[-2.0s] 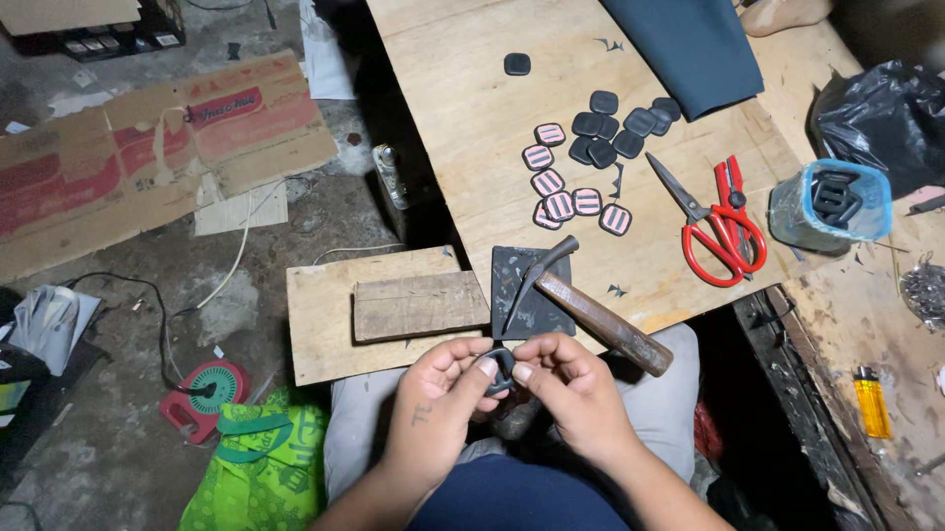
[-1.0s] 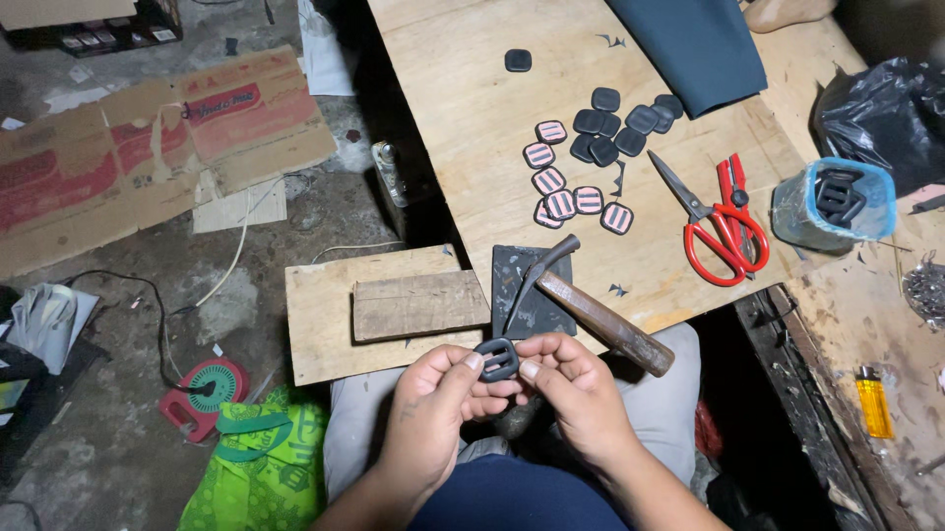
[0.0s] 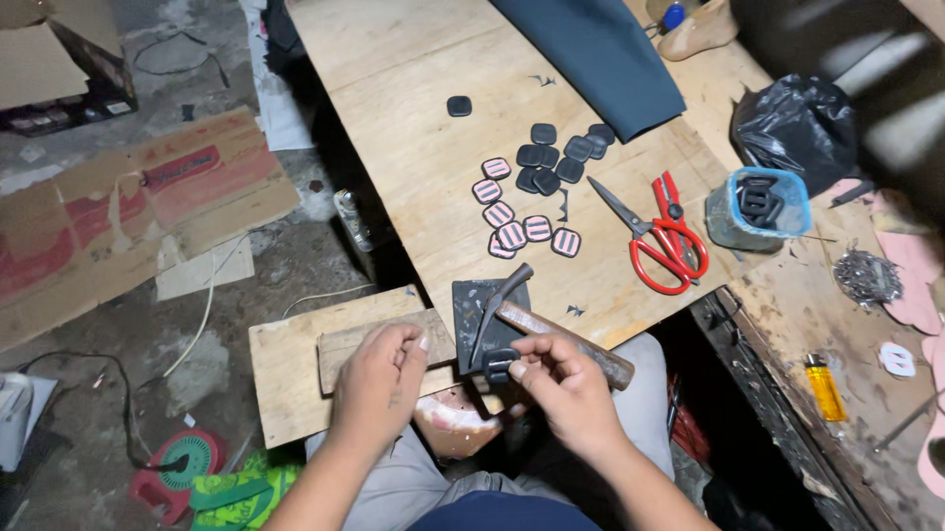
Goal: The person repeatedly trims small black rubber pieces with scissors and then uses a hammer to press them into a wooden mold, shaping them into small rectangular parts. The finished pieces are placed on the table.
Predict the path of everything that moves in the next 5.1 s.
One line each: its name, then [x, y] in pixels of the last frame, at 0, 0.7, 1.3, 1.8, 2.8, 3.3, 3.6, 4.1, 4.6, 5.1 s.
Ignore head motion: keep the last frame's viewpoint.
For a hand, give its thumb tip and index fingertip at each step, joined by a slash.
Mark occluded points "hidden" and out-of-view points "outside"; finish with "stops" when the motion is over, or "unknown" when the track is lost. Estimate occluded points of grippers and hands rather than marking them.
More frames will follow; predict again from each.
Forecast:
black slotted buckle: [501, 366] [767, 193] hidden hidden hidden hidden hidden hidden hidden hidden
hammer with wooden handle: [546, 333] [546, 333] [546, 333] [546, 333] [546, 333] [546, 333] [546, 333] [546, 333] [534, 329] [547, 356]
black square piece with pink-striped back: [499, 248] [499, 248] [499, 248] [499, 248] [499, 248] [499, 248] [499, 248] [499, 236] [495, 287] [514, 324]
black square piece with pink-striped back: [565, 242] [565, 242] [564, 245] [573, 239] hidden hidden hidden [581, 261] stops
black square piece with pink-striped back: [511, 236] [511, 236] [511, 236] [511, 236] [512, 233] [538, 235] [536, 241] [534, 237] stops
black square piece with pink-striped back: [499, 214] [499, 214] [499, 214] [499, 214] [497, 211] [540, 221] stops
left hand: [418, 348]/[415, 339] [431, 309]/[413, 322] [428, 309]/[413, 321] [426, 310]/[411, 320] [422, 311]/[408, 322] [419, 312]/[406, 321] [422, 311]/[408, 321] [419, 310]/[406, 321] [415, 312]/[402, 323] [486, 338]/[473, 313]
right hand: [520, 371]/[516, 351] [764, 213]/[776, 202] [578, 238]/[584, 227] [594, 228]/[589, 231] [514, 243]/[505, 217] [553, 228]/[553, 217] [553, 236]/[556, 224] [497, 245]/[497, 222] [519, 333]/[525, 296] [555, 374]/[556, 336]

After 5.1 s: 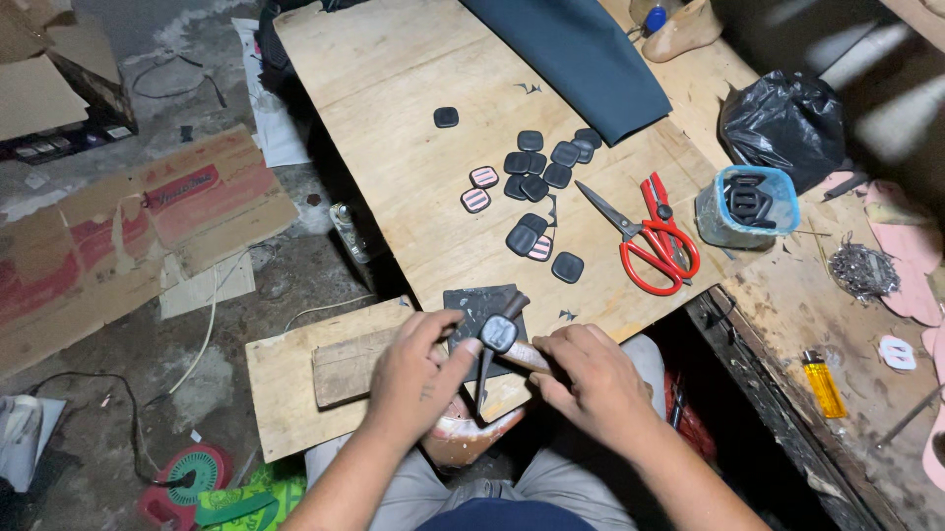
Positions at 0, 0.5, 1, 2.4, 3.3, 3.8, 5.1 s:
red-handled scissors: [639, 237] [639, 237] [636, 235] [511, 423] [500, 431] stops
hammer with wooden handle: [534, 363] [577, 305] stops
black square piece with pink-striped back: [498, 333] [464, 347] [457, 361] [422, 345] stops
left hand: [468, 349]/[456, 324] [453, 356]/[452, 331] [444, 369]/[445, 344] [399, 343]/[411, 330] [401, 349]/[408, 341] [403, 357]/[408, 348] [406, 359]/[407, 348]
right hand: [538, 382]/[537, 344] [562, 315]/[579, 289] [638, 267]/[652, 242] [515, 435]/[486, 444] [494, 446]/[487, 454] stops

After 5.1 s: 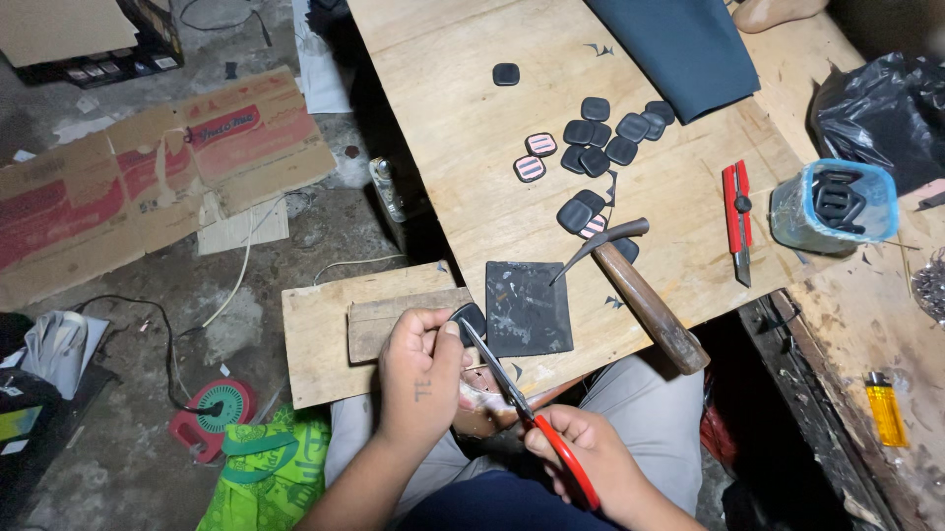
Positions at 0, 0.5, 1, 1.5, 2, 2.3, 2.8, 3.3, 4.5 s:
right hand: [531, 433]/[524, 441] [541, 429]/[521, 438] [547, 430]/[526, 443] [535, 435]/[538, 448] [539, 441]/[529, 437] [525, 446]/[523, 433] [524, 444]/[528, 415] stops

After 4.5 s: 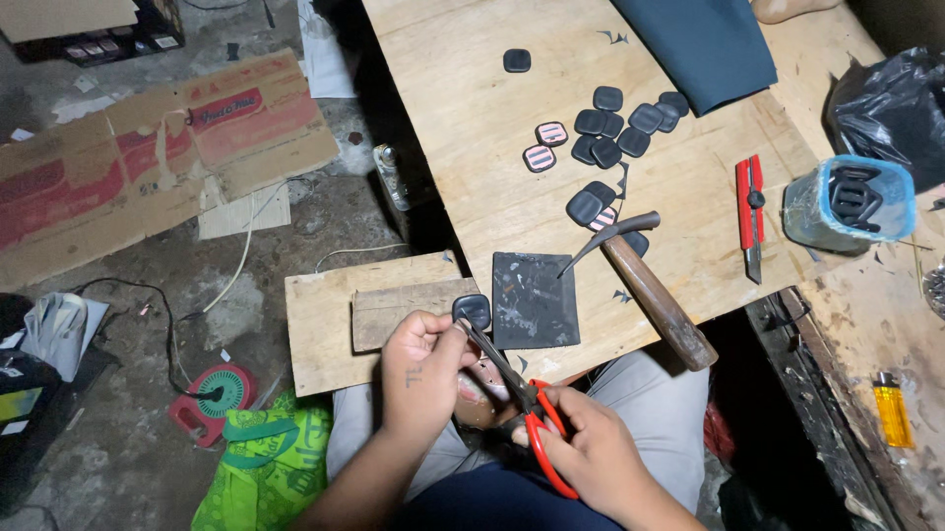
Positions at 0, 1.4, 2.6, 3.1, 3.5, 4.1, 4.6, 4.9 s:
left hand: [461, 322]/[459, 323] [444, 313]/[451, 319] [448, 323]/[456, 332] [452, 317]/[460, 316] [451, 315]/[462, 316] [449, 316]/[462, 324] [448, 319]/[446, 295] [449, 324]/[449, 297]
right hand: [523, 435]/[531, 412] [536, 430]/[520, 430] [533, 420]/[518, 427] [532, 421]/[523, 427] [543, 421]/[522, 428] [537, 427]/[529, 430] [530, 437]/[526, 429] [526, 436]/[527, 423]

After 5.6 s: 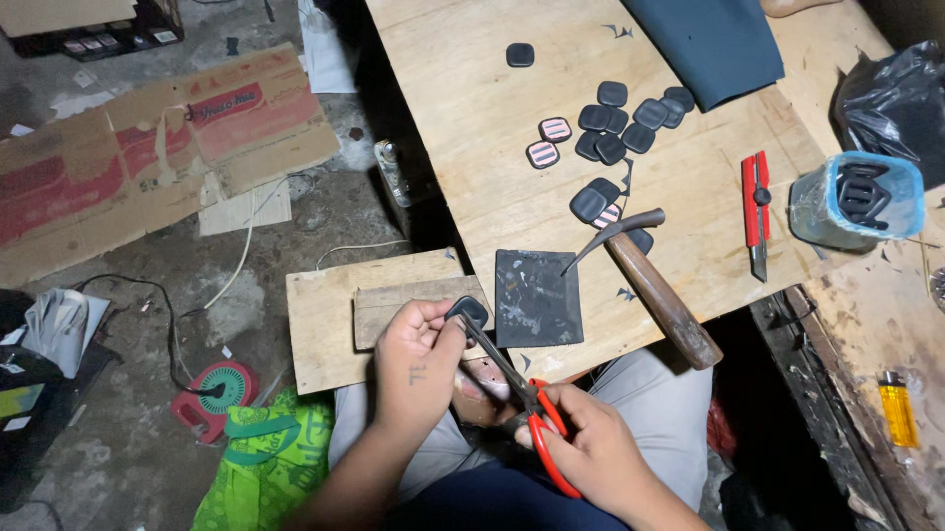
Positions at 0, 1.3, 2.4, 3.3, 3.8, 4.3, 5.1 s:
red-handled scissors: [530, 401] [531, 399] [531, 400] [706, 239] stops
hammer with wooden handle: [651, 286] [651, 286] [651, 286] [651, 286] [649, 284] [582, 420] [585, 430]
black square piece with pink-striped back: [467, 316] [465, 321] [468, 319] [461, 341] [474, 351] [495, 352] [510, 370]
left hand: [462, 318]/[461, 307] [458, 319]/[457, 311] [459, 328]/[453, 326] [465, 359]/[463, 318] [462, 352]/[467, 345] [479, 360]/[478, 350] [500, 381]/[503, 376]
right hand: [529, 433]/[536, 408] [539, 422]/[535, 405] [535, 425]/[534, 413] [700, 266]/[723, 249] [642, 301]/[673, 280] [554, 435]/[551, 393] [535, 448]/[529, 391]

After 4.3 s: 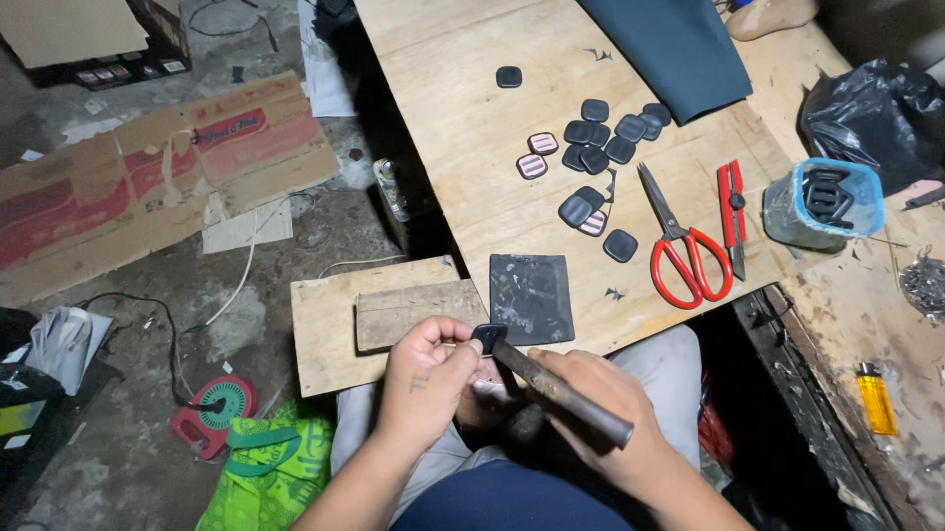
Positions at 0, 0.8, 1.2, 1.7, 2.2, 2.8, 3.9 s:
hammer with wooden handle: [569, 392] [571, 400] [566, 397] [575, 404] [575, 407] [572, 388] [574, 413]
black square piece with pink-striped back: [489, 338] [503, 354] [499, 355] [500, 369] [505, 379] [514, 382] [505, 366]
left hand: [475, 345]/[473, 336] [494, 364]/[496, 360] [485, 366]/[488, 364] [483, 371]/[489, 374] [491, 380]/[493, 378] [502, 383]/[499, 359] [496, 379]/[499, 377]
right hand: [542, 403]/[538, 365] [526, 416]/[519, 362] [521, 414]/[515, 369] [524, 421]/[512, 378] [529, 426]/[531, 400] [533, 388]/[529, 364] [512, 418]/[532, 406]

